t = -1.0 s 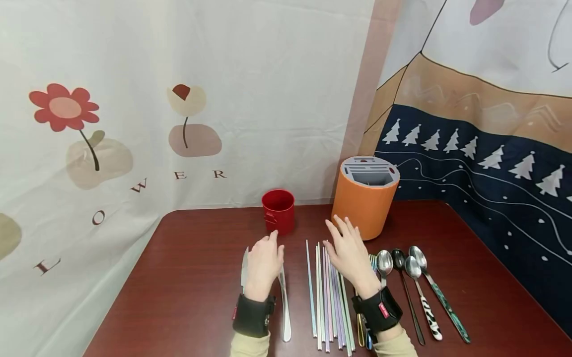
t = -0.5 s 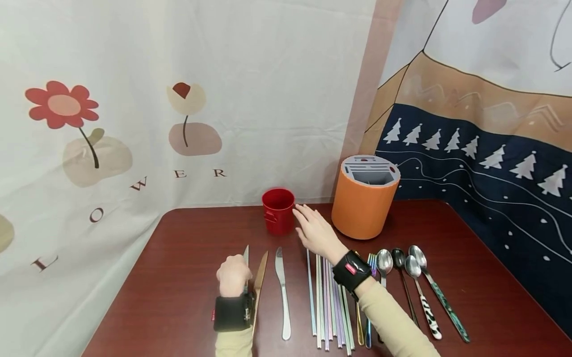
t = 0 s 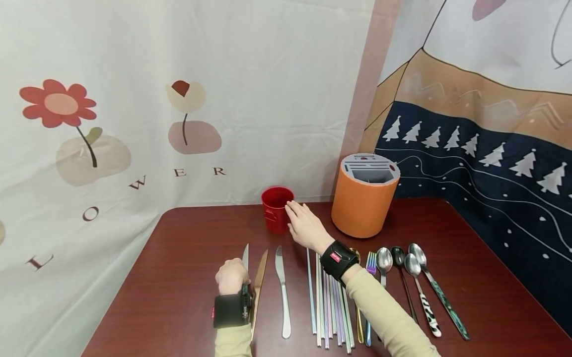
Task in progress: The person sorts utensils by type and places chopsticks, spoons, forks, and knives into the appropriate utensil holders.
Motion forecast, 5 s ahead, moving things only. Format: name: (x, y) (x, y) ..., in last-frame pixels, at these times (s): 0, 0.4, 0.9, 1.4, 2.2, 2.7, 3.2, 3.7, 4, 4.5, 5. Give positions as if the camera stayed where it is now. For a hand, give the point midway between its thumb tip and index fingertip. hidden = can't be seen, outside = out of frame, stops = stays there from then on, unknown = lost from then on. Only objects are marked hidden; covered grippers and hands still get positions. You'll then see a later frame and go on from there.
knife with green patterned handle: (246, 278) (244, 276) (241, 260) (244, 213) (261, 195) (265, 199) (265, 199) (268, 195) stops
gold knife: (256, 291) (256, 291) (256, 291) (256, 291) (256, 291) (256, 291) (256, 291) (256, 291) (256, 291) (256, 291) (263, 281)
left hand: (246, 282) (242, 279) (240, 256) (245, 212) (260, 194) (265, 200) (264, 203) (263, 237) (263, 260) (262, 275) (263, 274)

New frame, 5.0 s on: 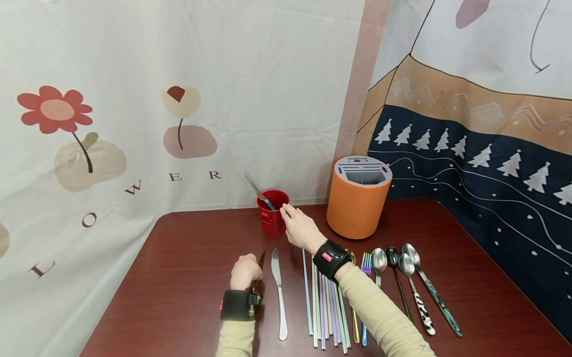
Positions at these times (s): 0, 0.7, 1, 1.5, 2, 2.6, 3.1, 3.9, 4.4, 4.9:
gold knife: (258, 281) (254, 273) (257, 254) (255, 238) (254, 217) (253, 194) (261, 195) (261, 199) (258, 203) (257, 202)
left hand: (259, 277) (255, 252) (255, 243) (254, 229) (252, 212) (249, 191) (260, 193) (262, 200) (257, 205) (257, 223)

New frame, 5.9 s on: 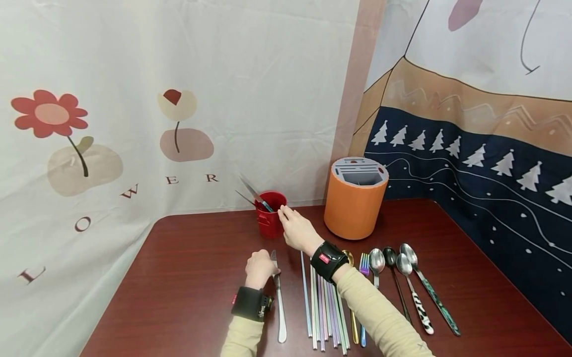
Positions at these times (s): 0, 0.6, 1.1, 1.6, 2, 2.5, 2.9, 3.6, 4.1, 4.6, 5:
silver knife: (279, 295) (280, 294) (277, 288) (271, 272) (269, 258) (268, 242) (267, 227) (255, 199) (256, 199) (257, 202) (258, 206)
left hand: (275, 270) (276, 270) (273, 267) (267, 248) (265, 238) (263, 228) (262, 219) (250, 198) (249, 199) (253, 202) (258, 207)

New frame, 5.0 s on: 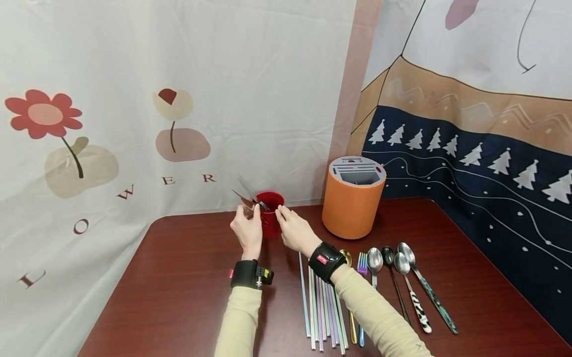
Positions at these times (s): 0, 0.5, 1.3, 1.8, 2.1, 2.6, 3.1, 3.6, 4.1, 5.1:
spoon with green patterned handle: (424, 283) (424, 283) (424, 283) (424, 283) (424, 283) (424, 283) (421, 277) (426, 279) (427, 279) (437, 230)
left hand: (256, 208) (259, 209) (268, 222) (279, 220) (281, 219) (306, 213) (347, 185) stops
right hand: (280, 220) (281, 221) (280, 221) (311, 224) (358, 225) (419, 257) (424, 277) (429, 280) (430, 278) (441, 231)

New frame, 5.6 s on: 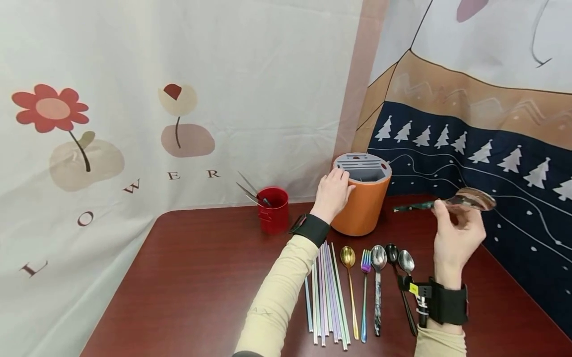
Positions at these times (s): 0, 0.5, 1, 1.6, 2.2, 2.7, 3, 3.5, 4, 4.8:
spoon with green patterned handle: (444, 203) (401, 169) (384, 172) (377, 173) stops
right hand: (448, 199) (412, 163) (392, 168) (401, 178) (409, 214) (418, 256) (418, 272) (415, 276) (416, 279) (418, 274)

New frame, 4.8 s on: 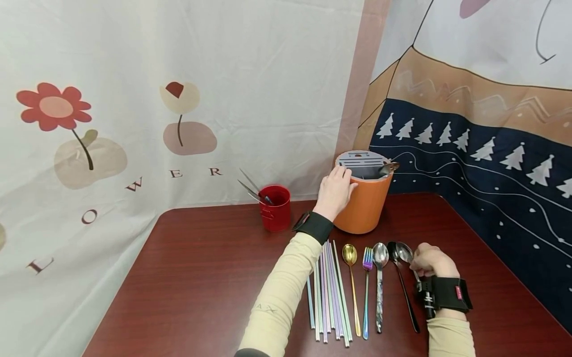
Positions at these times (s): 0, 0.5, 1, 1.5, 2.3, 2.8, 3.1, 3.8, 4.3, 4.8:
spoon with black-and-white handle: (416, 277) (420, 259) (413, 227) (420, 207) (411, 182) (401, 163) (402, 161) (389, 167) (387, 174) (381, 173)
right hand: (420, 270) (421, 246) (423, 220) (430, 204) (420, 183) (411, 161) (414, 156) (399, 162) (397, 171) (395, 191)

